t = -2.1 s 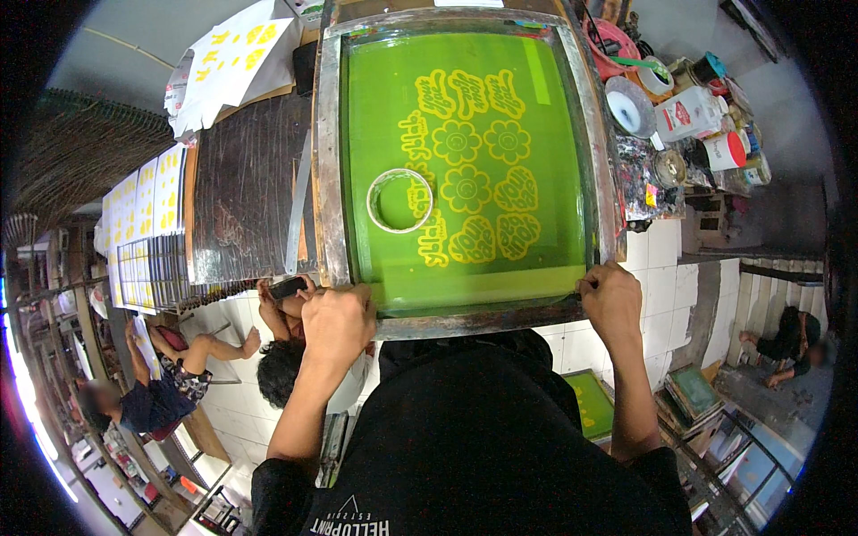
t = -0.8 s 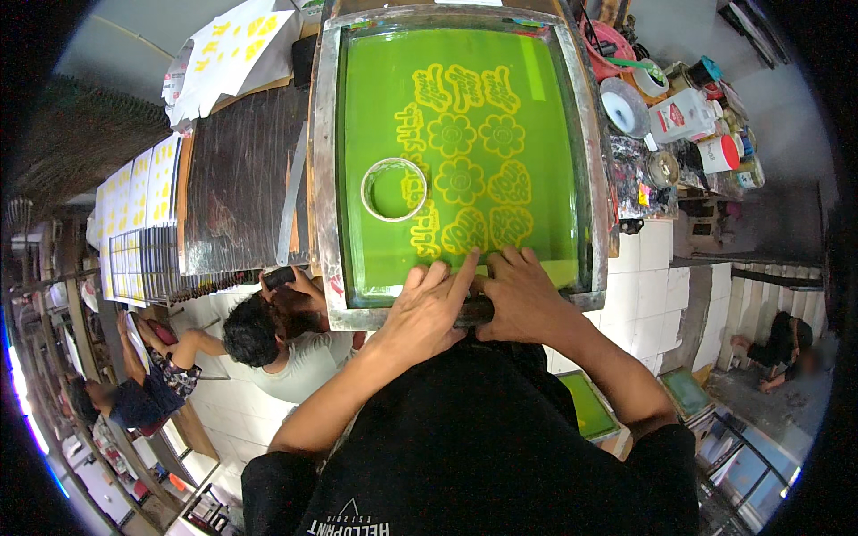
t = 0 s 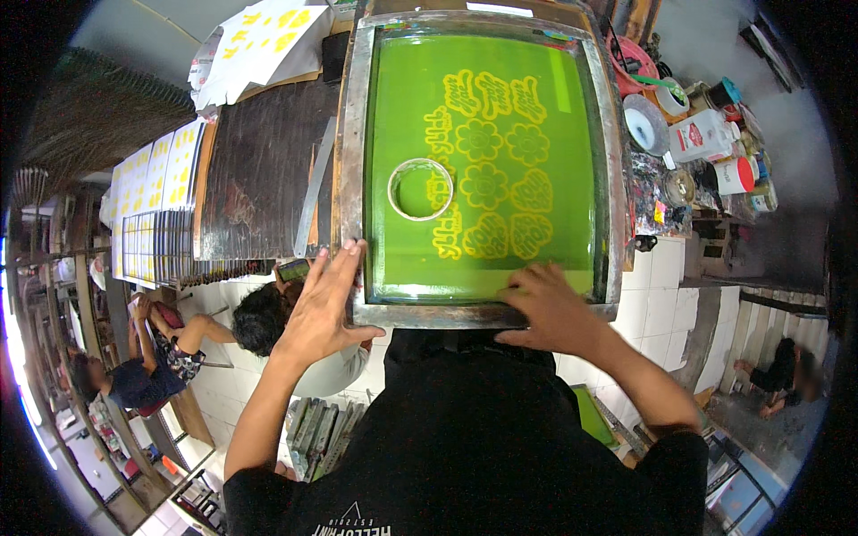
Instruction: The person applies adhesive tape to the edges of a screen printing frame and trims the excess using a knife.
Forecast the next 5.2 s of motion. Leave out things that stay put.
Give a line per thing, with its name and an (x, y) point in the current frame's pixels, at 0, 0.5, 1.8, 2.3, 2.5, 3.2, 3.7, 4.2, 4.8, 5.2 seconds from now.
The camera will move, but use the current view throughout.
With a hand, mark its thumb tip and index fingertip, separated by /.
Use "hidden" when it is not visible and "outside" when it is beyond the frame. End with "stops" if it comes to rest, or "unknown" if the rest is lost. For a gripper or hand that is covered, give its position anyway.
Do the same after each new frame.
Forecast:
roll of clear tape: (420, 189) (420, 189) (420, 189) (429, 195) (432, 209) (470, 341) (404, 326) (404, 329) (375, 329) (374, 334)
red utility knife: (628, 227) (628, 227) (628, 227) (628, 227) (628, 227) (628, 227) (628, 227) (628, 227) (637, 222) (665, 259)
left hand: (377, 331)/(356, 245) (379, 331)/(357, 248) (553, 300)/(569, 242) (400, 244)/(422, 220) (398, 264)/(426, 234) (454, 364)/(455, 344) (405, 324)/(399, 322) (405, 325)/(403, 320) (385, 331)/(389, 299) (384, 363)/(393, 304)
right hand: (505, 339)/(505, 297) (397, 330)/(380, 305) (592, 330)/(619, 283) (508, 233)/(512, 181) (477, 235)/(472, 188) (504, 319)/(501, 315) (581, 307)/(587, 306) (578, 302)/(601, 287) (626, 214)/(641, 202) (663, 240)/(664, 235)

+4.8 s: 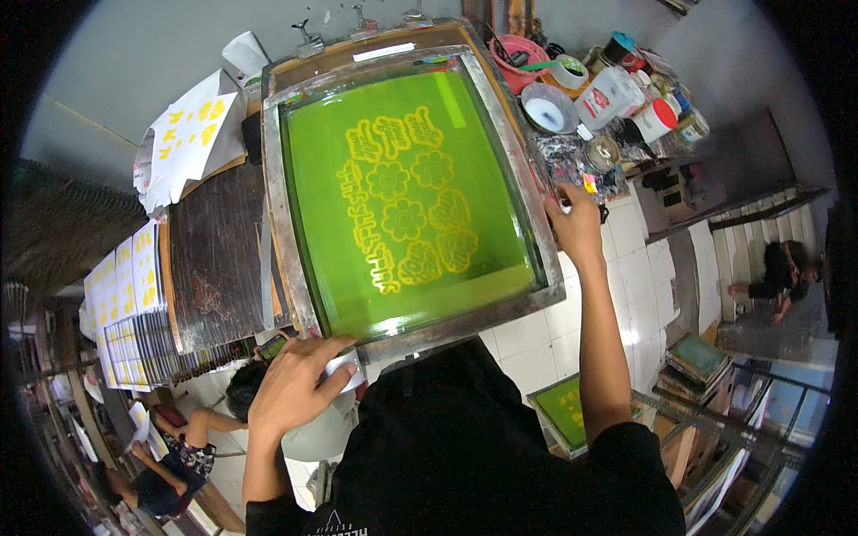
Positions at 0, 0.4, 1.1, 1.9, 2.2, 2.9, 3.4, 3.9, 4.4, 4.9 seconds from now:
roll of clear tape: (338, 370) (338, 375) (351, 354) (361, 352) (354, 354) (479, 237) (519, 219) (437, 244) (325, 294) (323, 293)
red utility knife: (562, 201) (595, 225) (396, 371) (405, 366) (425, 300) (575, 262) (562, 216) (556, 219) (532, 244) (388, 329)
strip of clear tape: hidden hidden hidden hidden hidden hidden hidden (494, 239) (428, 272) (427, 269)
left hand: (349, 370)/(346, 342) (358, 400)/(351, 346) (365, 371)/(348, 340) (371, 369)/(350, 338) (369, 370)/(353, 338) (495, 261)/(486, 223) (529, 243)/(518, 220) (444, 251)/(446, 228) (343, 299)/(336, 282) (359, 302)/(350, 284)
right hand: (547, 198)/(560, 182) (587, 208)/(589, 202) (401, 396)/(413, 375) (404, 382)/(424, 369) (414, 328)/(444, 312) (554, 246)/(557, 245) (533, 218)/(548, 217) (531, 221)/(545, 223) (520, 246)/(535, 228) (386, 344)/(401, 332)

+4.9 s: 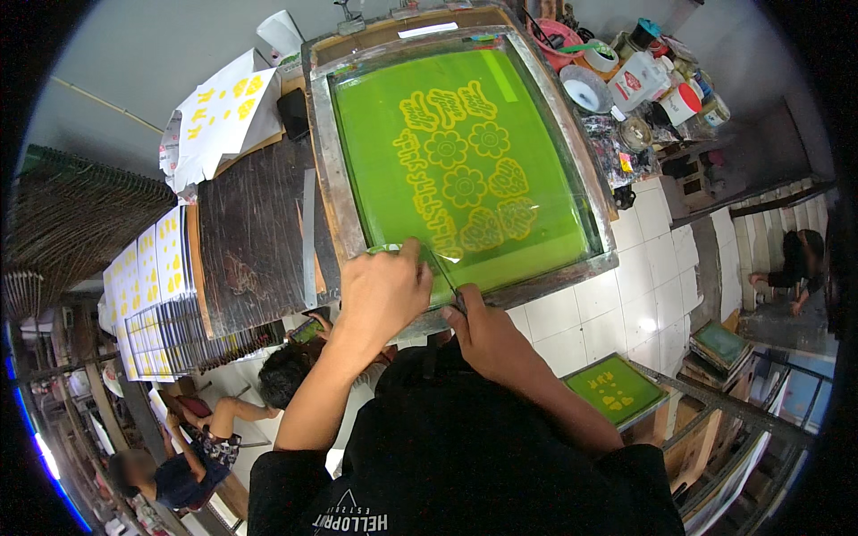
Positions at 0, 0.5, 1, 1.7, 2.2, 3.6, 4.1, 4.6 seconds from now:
roll of clear tape: (389, 257) (388, 259) (382, 266) (373, 272) (375, 274) (293, 169) (289, 163) (289, 163)
red utility knife: (454, 295) (472, 303) (613, 190) (609, 30) hidden hidden hidden hidden
strip of clear tape: (493, 233) (496, 232) hidden hidden hidden (552, 261) (479, 269) (534, 242)
left hand: (424, 268)/(412, 250) (425, 264)/(411, 251) (414, 273)/(404, 252) (412, 287)/(406, 256) (415, 290)/(406, 261) (306, 179)/(287, 149) (478, 287)/(474, 239) (478, 278)/(477, 270)
right hand: (450, 312)/(464, 300) (472, 328)/(484, 306) (608, 158)/(607, 146) (601, 26)/(601, 23) (585, 17)/(589, 10) (525, 280)/(517, 261) (494, 276)/(483, 260) (605, 206)/(582, 179)

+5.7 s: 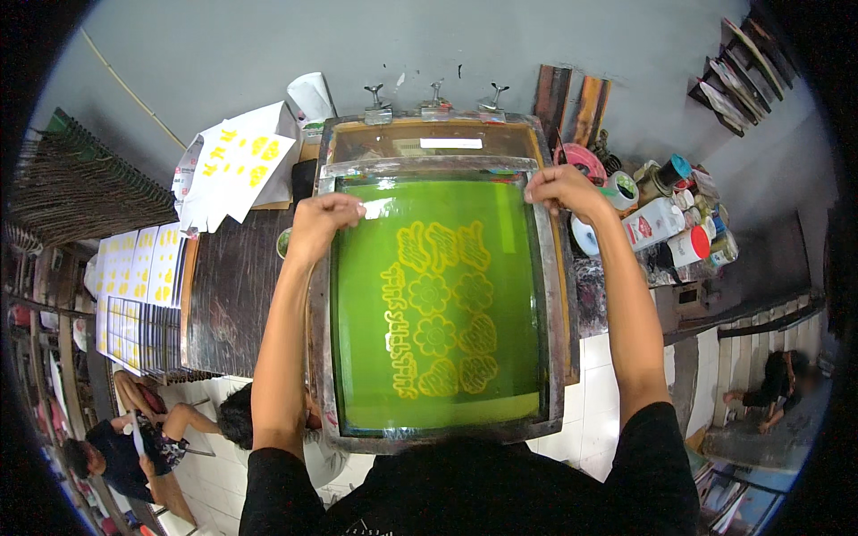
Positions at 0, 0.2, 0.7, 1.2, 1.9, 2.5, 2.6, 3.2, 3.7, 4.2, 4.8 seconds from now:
strip of clear tape: (442, 201) (438, 174) (433, 170) (436, 170) (433, 171) (436, 171) (435, 170) (435, 170) hidden hidden hidden
left hand: (362, 211)/(360, 210) (366, 187)/(358, 189) (363, 174)/(356, 186) (364, 173)/(357, 185) (381, 172)/(384, 152) (373, 183)/(390, 153) (366, 186)/(389, 153) (348, 183)/(381, 144) (385, 438)/(378, 422) (387, 430)/(390, 431) (386, 435)/(382, 432)
right hand: (531, 198)/(531, 195) (514, 176)/(518, 177) (504, 166)/(514, 170) (504, 170)/(519, 166) (487, 169)/(488, 156) (498, 179)/(491, 151) (486, 180)/(479, 146) (525, 216)/(528, 185) (533, 425)/(536, 423) (541, 433)/(540, 431) (526, 421)/(532, 411)

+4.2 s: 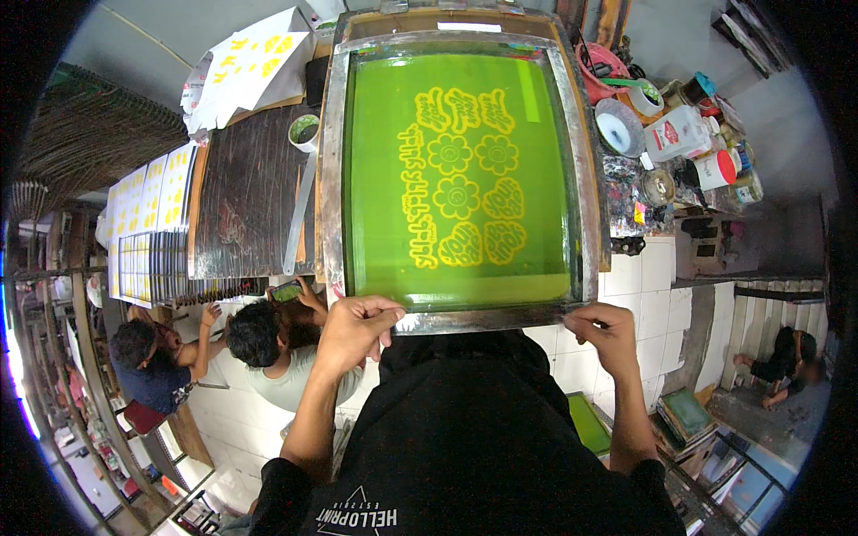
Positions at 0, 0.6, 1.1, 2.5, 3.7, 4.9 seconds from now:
green screen printing frame: (459, 180) (459, 180) (459, 180) (459, 180) (457, 117) (456, 116)
strip of clear tape: (483, 319) (476, 311) (473, 310) (454, 310) (463, 239) hidden
left hand: (399, 312)/(402, 315) (397, 315)/(393, 312) (396, 319)/(386, 308) (408, 338)/(404, 305) (360, 146)/(327, 119) (308, 87)/(332, 91)
right hand: (571, 323)/(569, 321) (554, 308)/(560, 299) (550, 310)/(562, 297) (494, 334)/(494, 304) (565, 154)/(580, 145) outside

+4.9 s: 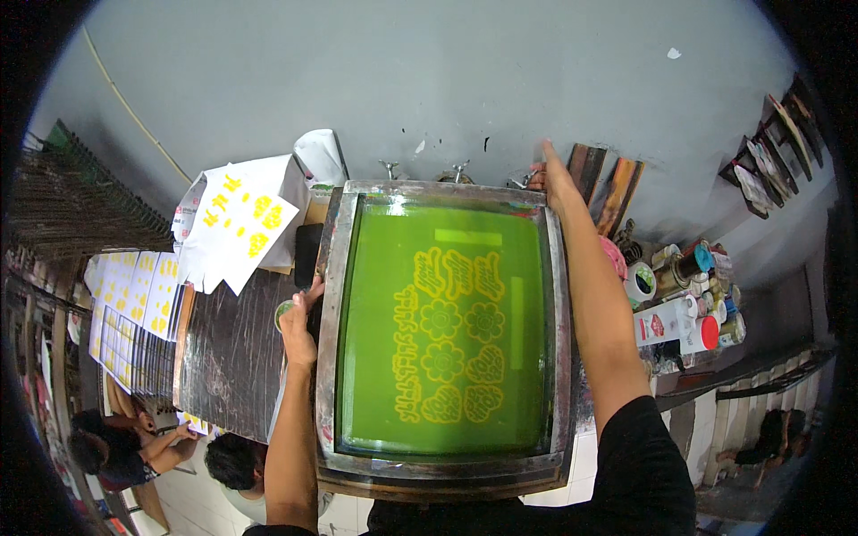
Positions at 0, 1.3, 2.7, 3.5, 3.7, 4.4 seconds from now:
left hand: (296, 292)/(321, 288) (329, 298)/(334, 285) (324, 299)/(318, 278) (411, 478)/(440, 434) (405, 477)/(438, 434) (405, 472)/(433, 430)
right hand: (539, 138)/(523, 168) (450, 144)/(468, 149) (406, 161)/(429, 138) (553, 165)/(538, 159) (555, 171)/(540, 168) (522, 165)/(532, 169)

